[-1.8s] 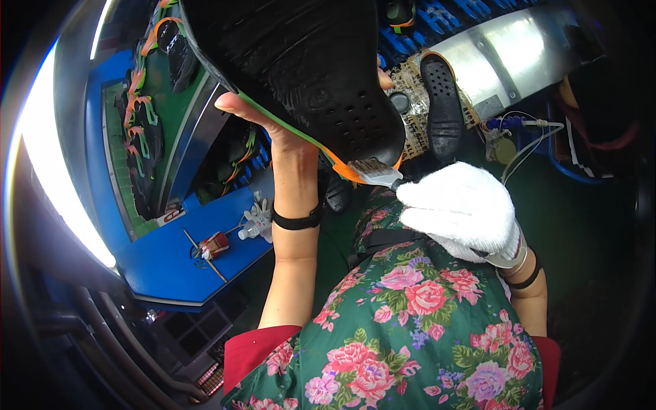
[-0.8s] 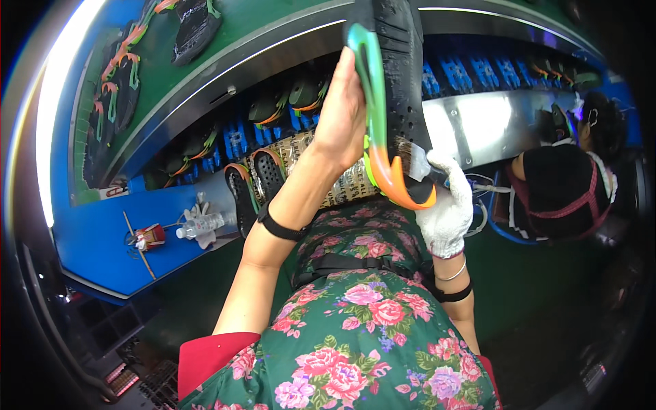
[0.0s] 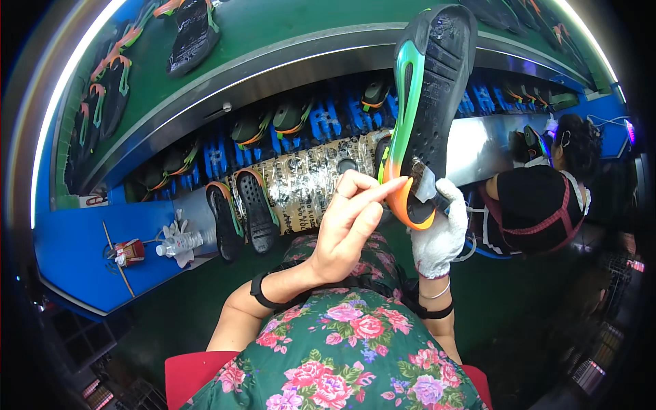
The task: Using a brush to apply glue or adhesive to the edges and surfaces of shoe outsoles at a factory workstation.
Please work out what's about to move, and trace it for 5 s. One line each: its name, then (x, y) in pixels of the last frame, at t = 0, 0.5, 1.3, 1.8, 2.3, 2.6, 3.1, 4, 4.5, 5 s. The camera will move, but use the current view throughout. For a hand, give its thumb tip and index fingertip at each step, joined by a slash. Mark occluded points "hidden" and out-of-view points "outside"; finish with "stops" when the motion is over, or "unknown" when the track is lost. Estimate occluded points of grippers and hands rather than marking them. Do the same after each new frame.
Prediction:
glue brush with feed tube: (427, 187) (428, 197) (382, 205) (382, 236) (372, 242) (376, 238) (357, 250) (357, 231) (402, 176) (403, 202)
black outsole with orange-green trim: (428, 113) (418, 119) (333, 118) (320, 140) (313, 136) (319, 139) (363, 149) (391, 178) (377, 177) (380, 186)
left hand: (379, 209)/(401, 179) (317, 22)/(283, 6) (266, 109)/(370, 113) (233, 160)/(366, 125) (221, 167)/(359, 127) (227, 166)/(357, 111) (260, 134)/(398, 114) (385, 135)/(392, 161) (363, 166)/(390, 169) (328, 164)/(374, 163)
right hand: (458, 201)/(440, 183) (456, 211)/(439, 192) (396, 212)/(400, 187) (392, 261)/(392, 243) (383, 266)/(389, 254) (384, 264)/(391, 252) (377, 268)/(374, 254) (376, 260)/(370, 248) (418, 195)/(419, 179) (418, 224)/(417, 207)

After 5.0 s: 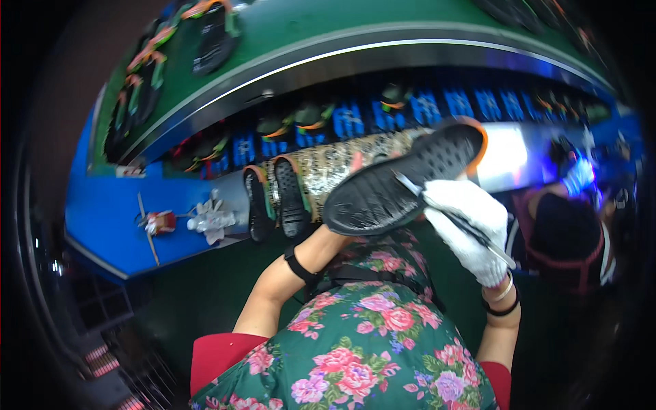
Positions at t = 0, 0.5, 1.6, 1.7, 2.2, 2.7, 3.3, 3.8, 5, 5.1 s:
glue brush with feed tube: (421, 193) (444, 188) (426, 160) (401, 178) (414, 171) (388, 206) (385, 210) (395, 228) (389, 244) (390, 240)
black outsole with orange-green trim: (405, 179) (416, 177) (397, 149) (398, 139) (378, 124) (372, 122) (378, 123) (390, 134) (447, 160) (446, 156)
left hand: (357, 154)/(400, 156) (360, 168)/(427, 179) (363, 156)/(419, 160) (358, 151)/(418, 159) (345, 126)/(413, 122) (333, 122)/(409, 108) (330, 115)/(426, 118) (334, 115)/(418, 108) (397, 128)/(420, 143) (394, 126)/(418, 141)
right hand: (434, 216)/(434, 198) (448, 212)/(450, 196) (425, 207)/(426, 186) (416, 211)/(418, 192) (417, 209)/(421, 194) (400, 238)/(395, 225) (398, 241)/(395, 232) (411, 244)/(412, 235) (411, 267)/(400, 256) (413, 260)/(405, 249)

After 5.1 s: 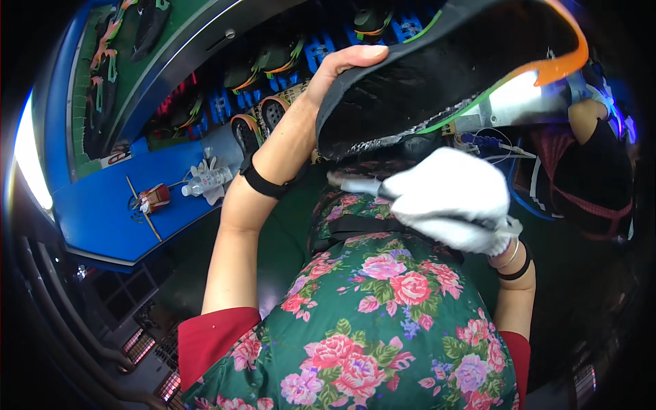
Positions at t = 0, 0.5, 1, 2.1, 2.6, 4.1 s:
glue brush with feed tube: (377, 189) (372, 178) (460, 19) (400, 137) (435, 136) (416, 98)
black outsole with orange-green trim: (446, 77) (399, 51) (402, 86) hidden hidden outside
left hand: (370, 44)/(406, 59) (332, 26)/(397, 35) (344, 71)/(412, 82) (173, 21)/outside unknown
right hand: (409, 213)/(397, 201) (399, 191)/(398, 175) (469, 73)/(456, 48) (413, 146)/(409, 130) (448, 148)/(446, 132) (436, 131)/(437, 101)

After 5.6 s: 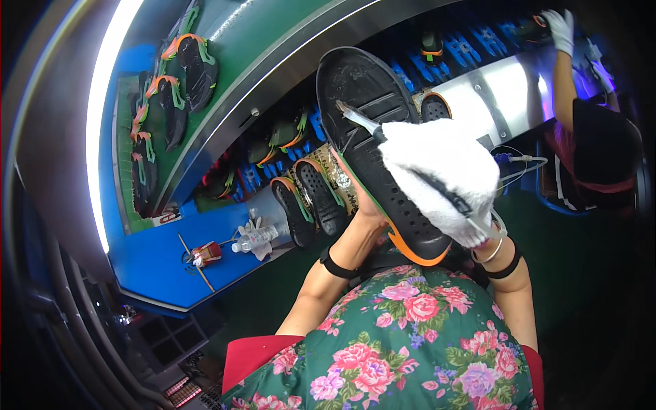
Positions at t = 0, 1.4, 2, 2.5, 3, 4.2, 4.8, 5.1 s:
glue brush with feed tube: (377, 132) (376, 189) (386, 197) (393, 196) (398, 202) (401, 197) (416, 181) (407, 191)
black outsole with orange-green trim: (377, 159) (343, 132) (329, 125) (327, 118) (326, 114) (352, 103) (355, 102) (371, 111)
left hand: (338, 154)/(388, 135) (286, 141)/(373, 117) (266, 146)/(363, 118) (309, 139)/(370, 116) (320, 125)/(376, 115) (282, 120)/(383, 94) (343, 104)/(391, 103) (307, 83)/(389, 73)
right hand: (405, 192)/(390, 173) (400, 221)/(382, 213) (407, 224)/(402, 213) (409, 224)/(401, 209) (417, 222)/(415, 212) (419, 227)/(415, 216) (431, 206)/(430, 194) (427, 217)/(419, 206)

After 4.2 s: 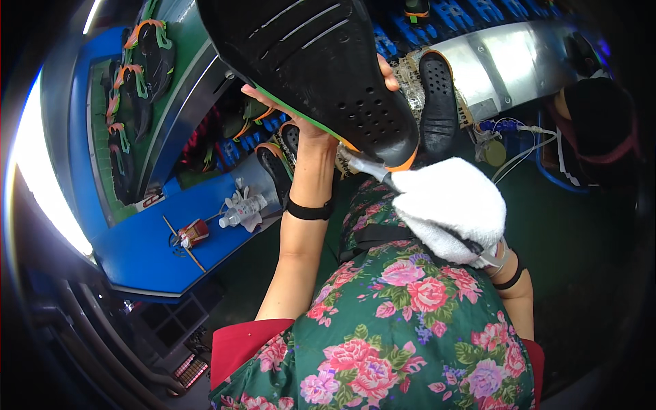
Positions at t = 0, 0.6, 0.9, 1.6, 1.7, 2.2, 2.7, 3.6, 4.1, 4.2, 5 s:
glue brush with feed tube: (386, 177) (405, 158) (394, 170) (397, 170) (401, 169) (454, 115) (458, 130) (424, 63) (423, 71) (403, 95) (403, 125)
black outsole with orange-green trim: (323, 67) (324, 66) (348, 74) (418, 77) (426, 72) (408, 117) (414, 103) (423, 109) (408, 91) (397, 84) (361, 53)
left hand: (241, 93)/(363, 54) (311, 69)/(373, 65) (269, 47)/(371, 29) (325, 40)/(411, 57) (334, 34)/(421, 53) (381, 102)/(416, 101) (350, 102)/(405, 93) (370, 117)/(428, 109) (357, 107)/(421, 98) (354, 101)/(422, 94) (317, 76)/(399, 36)
right hand: (408, 211)/(403, 201) (423, 187)/(421, 175) (417, 200)/(408, 189) (427, 204)/(418, 193) (433, 198)/(422, 186) (467, 147)/(463, 127) (468, 165)/(473, 148) (449, 113)/(444, 93) (446, 130)/(437, 105) (435, 139)/(426, 115) (427, 158)/(425, 145)

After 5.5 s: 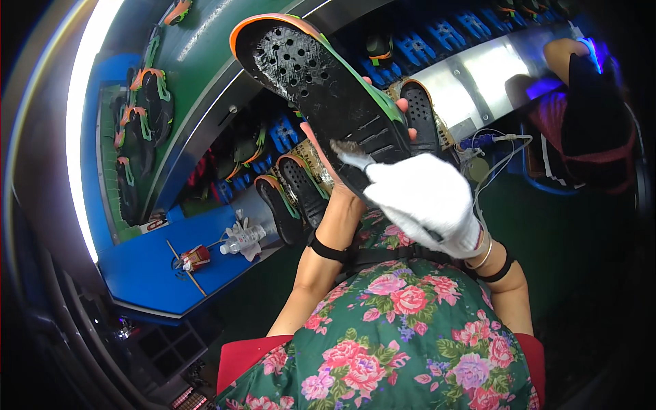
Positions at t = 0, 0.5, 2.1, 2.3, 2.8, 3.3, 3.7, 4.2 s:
glue brush with feed tube: (369, 167) (367, 213) (394, 210) (393, 179) (395, 169) (446, 48) (404, 173) (456, 139)
black outsole with orange-green trim: (326, 102) (328, 110) (431, 109) (421, 96) (401, 87) (412, 109) (393, 78) (263, 67)
left hand: (297, 121)/(361, 77) (288, 128)/(358, 80) (360, 94)/(395, 98) (357, 90)/(391, 89) (340, 76)/(397, 78) (368, 96)/(421, 95) (340, 76)/(389, 72) (201, 111)/(279, 33)
right hand: (388, 204)/(378, 194) (393, 227)/(384, 217) (421, 234)/(408, 227) (415, 206)/(409, 197) (416, 187)/(416, 180) (466, 73)/(456, 55) (423, 184)/(422, 169) (470, 148)/(469, 131)

